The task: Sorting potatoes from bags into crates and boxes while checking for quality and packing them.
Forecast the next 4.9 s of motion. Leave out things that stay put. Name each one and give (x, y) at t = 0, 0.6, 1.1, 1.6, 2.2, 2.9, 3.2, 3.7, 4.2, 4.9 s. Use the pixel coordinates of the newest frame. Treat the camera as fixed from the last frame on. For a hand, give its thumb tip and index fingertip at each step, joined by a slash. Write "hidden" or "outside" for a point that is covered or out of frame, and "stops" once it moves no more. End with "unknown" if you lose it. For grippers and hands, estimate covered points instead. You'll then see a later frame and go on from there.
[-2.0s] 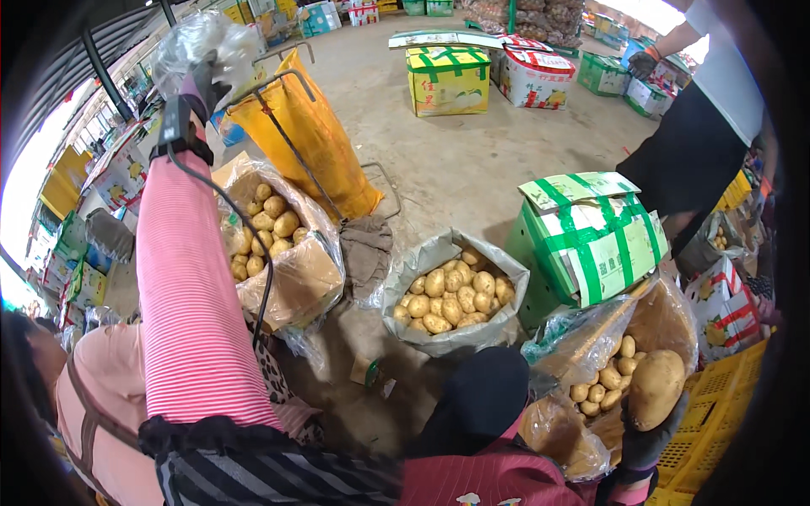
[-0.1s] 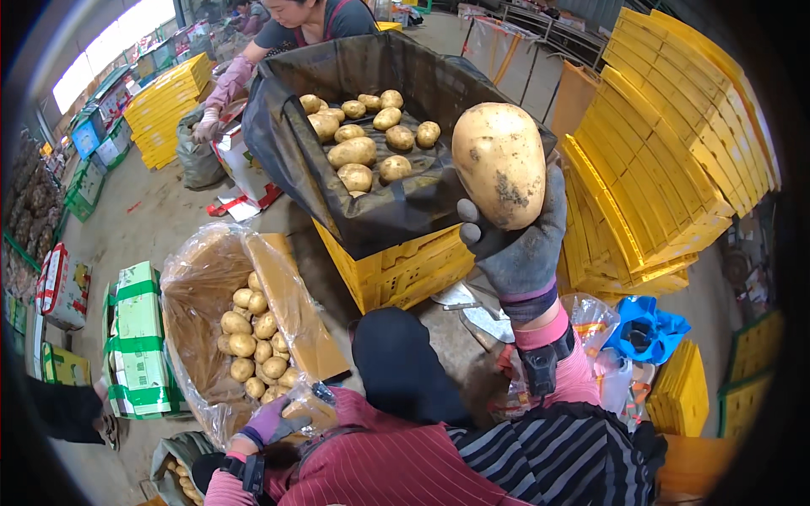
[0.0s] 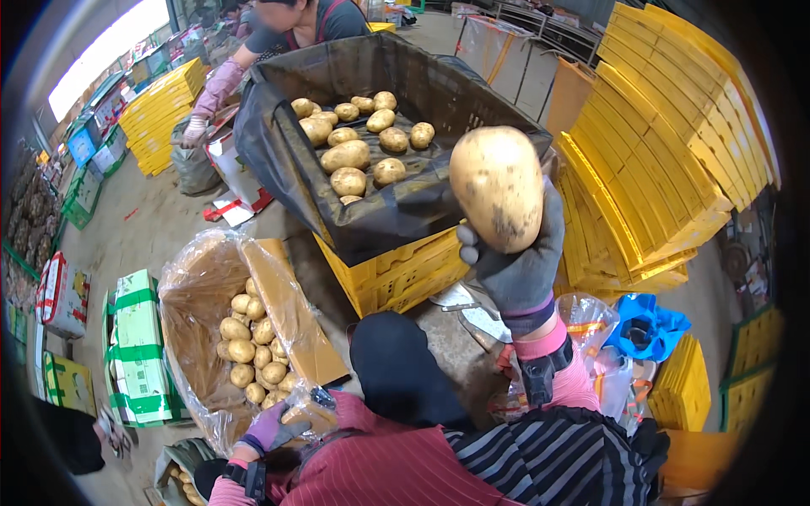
plastic-lined cardboard box of potatoes: (247, 339) (247, 341) (245, 338) (240, 345) (248, 347) (241, 368) stops
large potato with a dirt patch: (496, 187) (537, 245) (560, 170) (560, 170) (560, 170) hidden hidden hidden hidden hidden
left hand: (309, 427)/(294, 402) (303, 424)/(282, 402) (297, 422)/(275, 401) (299, 421)/(274, 395) (294, 441)/(273, 413) (124, 398)/(127, 373) (109, 411)/(110, 387) (103, 423)/(102, 395) (113, 427)/(109, 403) (119, 418)/(116, 393)
right hand: (557, 192)/(488, 171) (542, 240)/(524, 234) (538, 204)/(524, 195) (473, 241)/(465, 229) (403, 301)/(390, 274) (207, 367)/(190, 351) (214, 384)/(203, 374) (250, 413)/(239, 401) (243, 349)/(242, 331) (307, 401)/(284, 398)

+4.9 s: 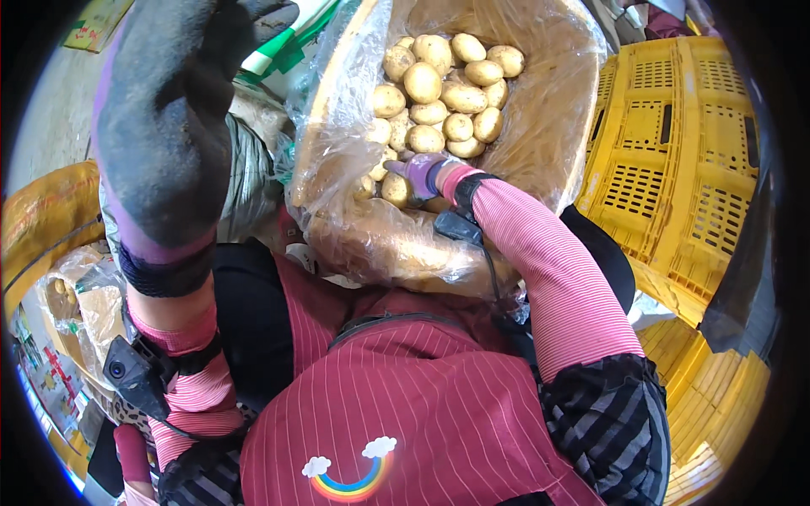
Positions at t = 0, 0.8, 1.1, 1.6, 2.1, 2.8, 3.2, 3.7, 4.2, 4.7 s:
plastic-lined cardboard box of potatoes: (440, 133) (440, 133) (440, 133) (440, 133) (440, 133) (470, 110) (466, 119) (449, 111) (450, 98) (450, 97)
large potato with dark spots: hidden (451, 131) (494, 101) (540, 82) (509, 96) (552, 86) (492, 111) (477, 161) (461, 212) hidden
left hand: outside (410, 116)/(412, 17) (483, 116)/(478, 42) (452, 56)/(461, 46) (456, 33)/(459, 25) (409, 45)/(412, 33) outside (352, 140)/(360, 68) (305, 126)/(311, 86) (290, 129)/(295, 120)
right hand: (414, 196)/(388, 163) (460, 134)/(458, 114) (555, 81)/(500, 57) (600, 87)/(521, 55) (558, 78)/(476, 73) (581, 78)/(507, 73) (509, 90)/(475, 103) (426, 177)/(436, 132) (363, 282)/(336, 237) (377, 273)/(354, 233)

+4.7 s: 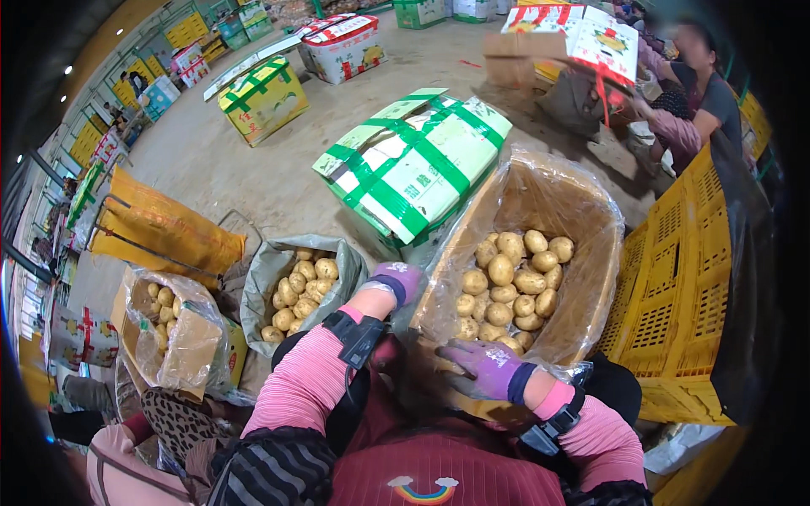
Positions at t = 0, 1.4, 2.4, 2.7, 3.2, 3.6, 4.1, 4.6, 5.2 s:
plastic-lined cardboard box of potatoes: (516, 281) (518, 286) (520, 286) (515, 280) (506, 262) (504, 260) (524, 290) (508, 295) (508, 295)
left hand: (411, 285)/(414, 281) (449, 244)/(446, 220) (445, 265)/(446, 240) (417, 265)/(428, 233) (414, 260)/(411, 232) (427, 288)/(425, 259) (505, 288)/(511, 254) (456, 209)/(456, 193) (416, 209)/(414, 191)
right hand: (449, 382)/(440, 353) (461, 368)/(459, 343) (462, 363)/(459, 335) (503, 378)/(504, 340) (507, 362)/(506, 346) (509, 355)/(508, 335) (517, 373)/(521, 353) (553, 313)/(555, 287) (490, 280)/(494, 258)

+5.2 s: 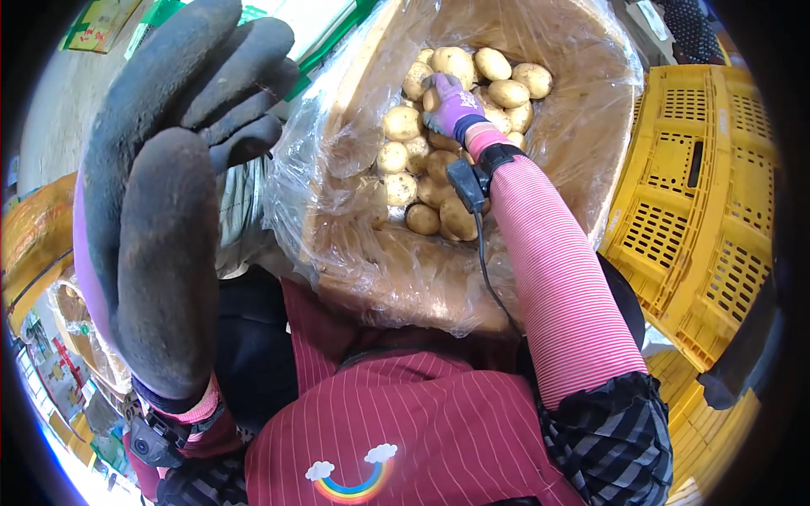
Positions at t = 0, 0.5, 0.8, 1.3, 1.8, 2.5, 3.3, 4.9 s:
plastic-lined cardboard box of potatoes: (456, 158) (456, 158) (456, 158) (456, 158) (456, 158) (456, 158) (456, 158) (464, 132)
speckled oval potato: (453, 66) (453, 66) (446, 69) (424, 109) (416, 170) stops
left hand: (94, 151)/(186, 29) (64, 284)/(123, 86) (36, 362)/(71, 138) (90, 347)/(163, 57) (93, 304)/(163, 78) (102, 266)/(149, 99) (155, 172)/(222, 45) (336, 192)/(326, 147)
right hand: (426, 117)/(430, 85) (439, 165)/(440, 148) (415, 65)/(434, 36) (415, 119)/(430, 91) (494, 74)/(504, 66) (517, 74)/(518, 55) (507, 116)/(513, 95) (414, 292)/(421, 251)

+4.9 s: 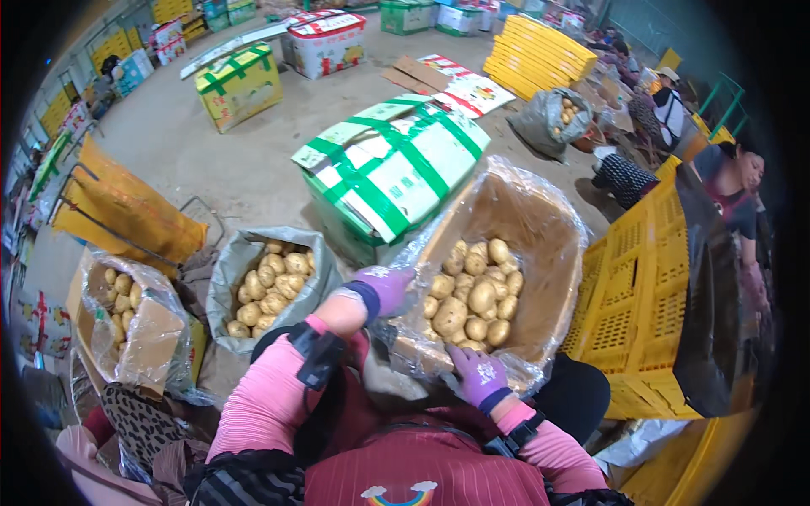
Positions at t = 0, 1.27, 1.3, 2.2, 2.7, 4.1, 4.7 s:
plastic-lined cardboard box of potatoes: (481, 285) (477, 282) (485, 280) (516, 256) (554, 193) (554, 186) (554, 186)
pale green carton with green tape: (390, 164) (390, 164) (390, 164) (390, 164) (390, 164) (402, 176) (399, 181)
left hand: (415, 295)/(410, 275) (406, 310)/(398, 283) (407, 307)/(398, 281) (440, 266)/(434, 259) (525, 193)/(521, 187) (411, 193)/(401, 203) (444, 195)/(437, 198)
right hand: (444, 375)/(452, 347) (441, 369)/(446, 340) (441, 367)/(447, 339) (513, 344)/(523, 326) (565, 221)/(574, 205) (398, 174)/(405, 179) (415, 143)/(418, 135)

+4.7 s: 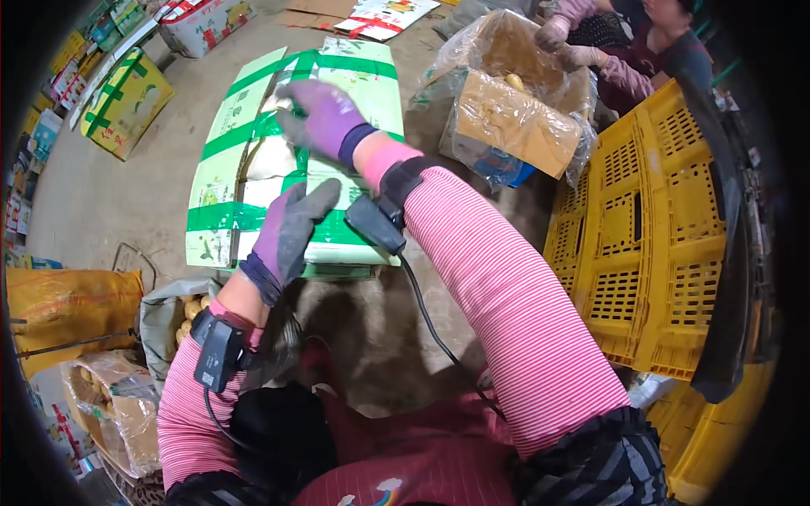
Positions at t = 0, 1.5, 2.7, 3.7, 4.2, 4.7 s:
pale green carton with green tape: (299, 158) (380, 200) (432, 231) (424, 235) (424, 235) (427, 247)
knife: hidden hidden hidden hidden (565, 390) (496, 413)
left hand: (340, 187)/(338, 185) (268, 227)/(261, 223) (484, 324)/(474, 293) (273, 360)/(265, 318) (359, 342)/(329, 271) (356, 334)/(332, 264)
right hand: (286, 113)/(291, 97) (496, 249)/(521, 236) (598, 364)/(594, 311) (523, 407)/(529, 406) (561, 393)/(564, 386) (518, 444)/(530, 426)

